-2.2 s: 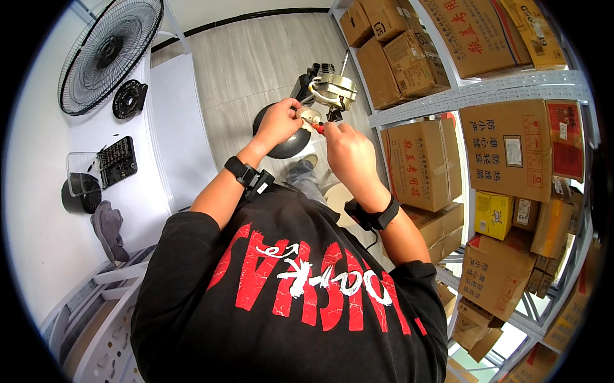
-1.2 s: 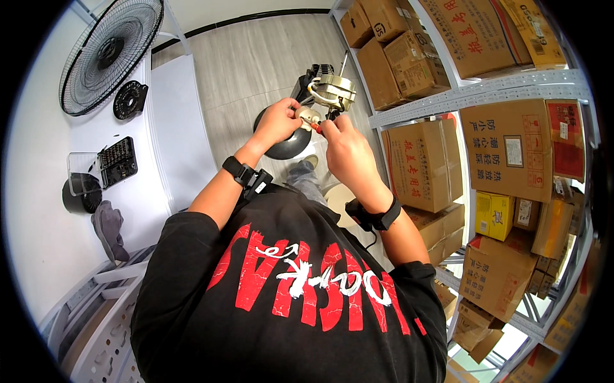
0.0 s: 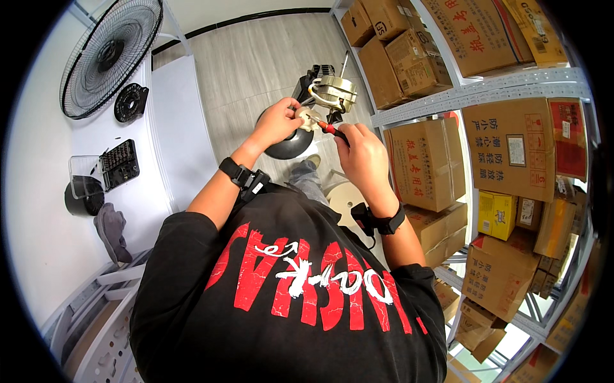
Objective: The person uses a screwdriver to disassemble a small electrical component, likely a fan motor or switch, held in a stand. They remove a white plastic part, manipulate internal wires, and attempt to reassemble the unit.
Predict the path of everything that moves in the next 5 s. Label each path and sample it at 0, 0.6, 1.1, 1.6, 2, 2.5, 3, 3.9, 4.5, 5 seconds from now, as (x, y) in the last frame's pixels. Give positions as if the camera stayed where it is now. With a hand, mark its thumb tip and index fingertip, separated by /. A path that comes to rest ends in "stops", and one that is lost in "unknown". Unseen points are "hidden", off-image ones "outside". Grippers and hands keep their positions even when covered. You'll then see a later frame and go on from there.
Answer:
red and black screwdriver: (328, 128) (337, 128) (346, 137) (326, 126) (329, 119) (329, 118) (332, 117) (325, 117) (322, 124) (333, 121)
left hand: (302, 121)/(299, 110) (293, 114)/(292, 107) (293, 113)/(291, 109) (297, 116)/(296, 112) (297, 120)/(295, 117) (296, 119)/(290, 117) (288, 108)/(286, 111) (296, 117)/(298, 118) stops
right hand: (338, 140)/(344, 133) (346, 140)/(351, 129) (342, 149)/(350, 141) (316, 132)/(321, 123) (319, 130)/(324, 125) (316, 131)/(322, 120) (317, 130)/(320, 117) (316, 137)/(324, 114) (321, 139)/(322, 117) (329, 135)/(334, 128)

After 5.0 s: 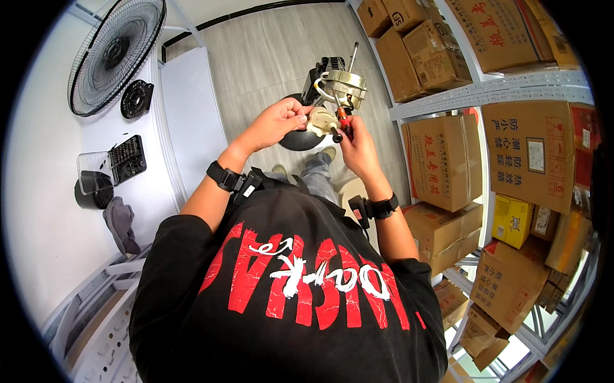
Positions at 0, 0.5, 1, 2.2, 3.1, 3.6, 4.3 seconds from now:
red and black screwdriver: (342, 116) (346, 122) (347, 121) (343, 135) (346, 131) (349, 109) (343, 110)
right hand: (338, 131)/(344, 123) (337, 136)/(341, 130) (337, 133)/(341, 128) (340, 136)/(340, 129) (343, 135)/(345, 128) (337, 124)/(339, 123) (336, 121)/(340, 111)

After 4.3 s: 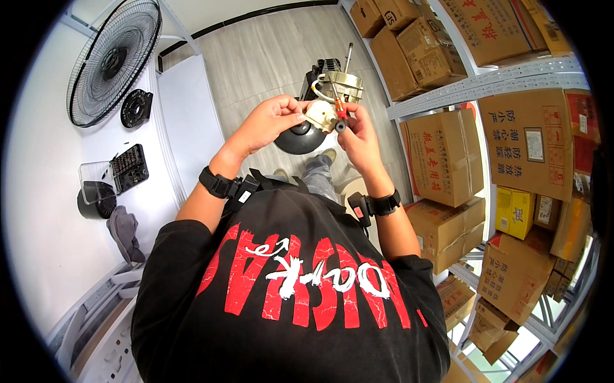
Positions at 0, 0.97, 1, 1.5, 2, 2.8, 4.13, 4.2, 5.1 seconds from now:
left hand: (301, 117)/(301, 118) (310, 122)/(307, 121) (310, 122)/(308, 122) (311, 127)/(309, 126) (314, 127)/(314, 126) (311, 114)/(311, 115) (305, 119)/(308, 116) (305, 119)/(308, 117) (305, 124)/(305, 119)
right hand: (335, 122)/(338, 111) (326, 123)/(334, 126) (326, 123)/(334, 127) (323, 125)/(337, 130) (327, 124)/(334, 127) (331, 126)/(335, 123) stops

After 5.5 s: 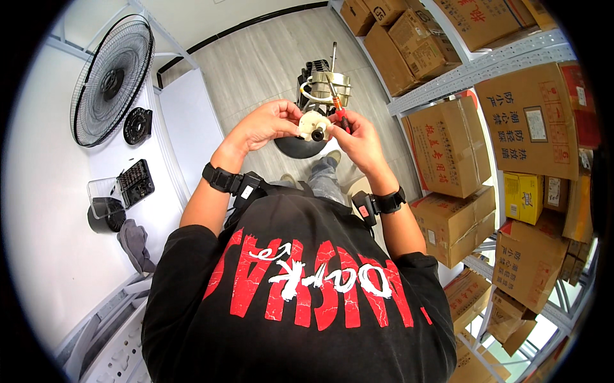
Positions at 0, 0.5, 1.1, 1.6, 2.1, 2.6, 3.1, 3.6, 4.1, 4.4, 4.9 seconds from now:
red and black screwdriver: (339, 108) (339, 108) (336, 110) (358, 111) (334, 140) (332, 138) (331, 138) (334, 139) (335, 139) (338, 139) (343, 144)
left hand: (298, 128)/(302, 116) (301, 129)/(306, 117) (301, 114)/(314, 115) (300, 114)/(311, 114) (300, 108)/(308, 109) (300, 108)/(307, 108) (302, 110)/(303, 109) (304, 110)/(305, 110) (307, 110)/(306, 110) stops
right hand: (328, 127)/(327, 123) (330, 125)/(328, 122) (328, 126)/(325, 122) (361, 127)/(357, 110) (356, 156)/(351, 142) (352, 153)/(347, 140) (350, 153)/(347, 141) (354, 156)/(350, 143) (352, 153)/(350, 138) (355, 154)/(356, 142) (358, 155)/(360, 145)

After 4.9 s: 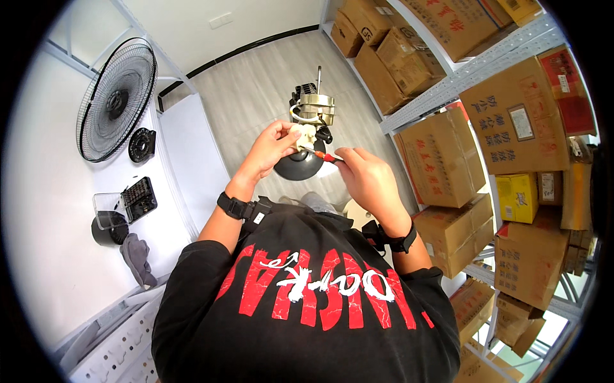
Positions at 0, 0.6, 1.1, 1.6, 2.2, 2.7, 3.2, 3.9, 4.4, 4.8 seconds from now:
red and black screwdriver: (328, 158) (330, 156) (328, 149) (331, 145) (329, 146) (334, 145) (363, 121) (326, 119) (341, 112) (348, 107)
white plastic gearbox with black knob: (304, 137) (299, 142) (297, 136) (299, 133) (295, 131) (295, 130) (289, 133) (297, 139) (311, 130) (318, 129)
left hand: (298, 131)/(299, 129) (295, 136)/(295, 134) (294, 132)/(291, 129) (298, 130)/(292, 127) (297, 128)/(292, 127) (303, 130)/(293, 128) (277, 122)/(286, 124) (285, 129)/(294, 126) (146, 178)/(146, 176) (145, 207)/(144, 202)
right hand: (343, 168)/(343, 158) (345, 163)/(347, 157) (344, 158)/(344, 146) (345, 145)/(342, 136) (342, 153)/(339, 140) (344, 153)/(343, 144) (357, 135)/(362, 128) (310, 139)/(308, 129) (325, 131)/(321, 120) (331, 127)/(328, 117)

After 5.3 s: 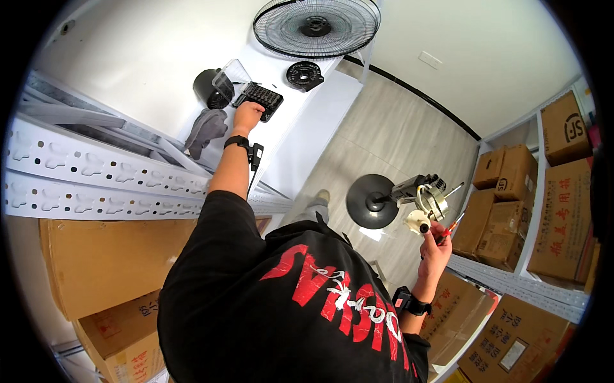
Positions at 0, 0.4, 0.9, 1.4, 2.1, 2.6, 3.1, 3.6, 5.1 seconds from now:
red and black screwdriver: (448, 231) (452, 232) (462, 250) (476, 264) (471, 262) (454, 247) (460, 254) (462, 254) (446, 239)
white plastic gearbox with black knob: (417, 221) (420, 222) (436, 238) (454, 256) (446, 251) (419, 238) (429, 260) (434, 263) (409, 234)
small metal screw: hidden hidden hidden hidden hidden (371, 125) (396, 179) (397, 190) hidden
left hand: (259, 112)/(261, 110) (255, 110)/(257, 106) (256, 108)/(257, 105) (256, 105)/(258, 105) (267, 73)/(265, 73) (371, 128)/(373, 123) (396, 185)/(400, 183) (395, 198)/(399, 195) (408, 226)/(412, 222)
right hand: (428, 229)/(432, 222) (430, 230)/(435, 224) (445, 248)/(448, 245) (461, 263)/(462, 252) (453, 262)/(458, 246) (429, 247)/(435, 237) (437, 256)/(440, 238) (445, 262)/(444, 240) (419, 236)/(424, 227)

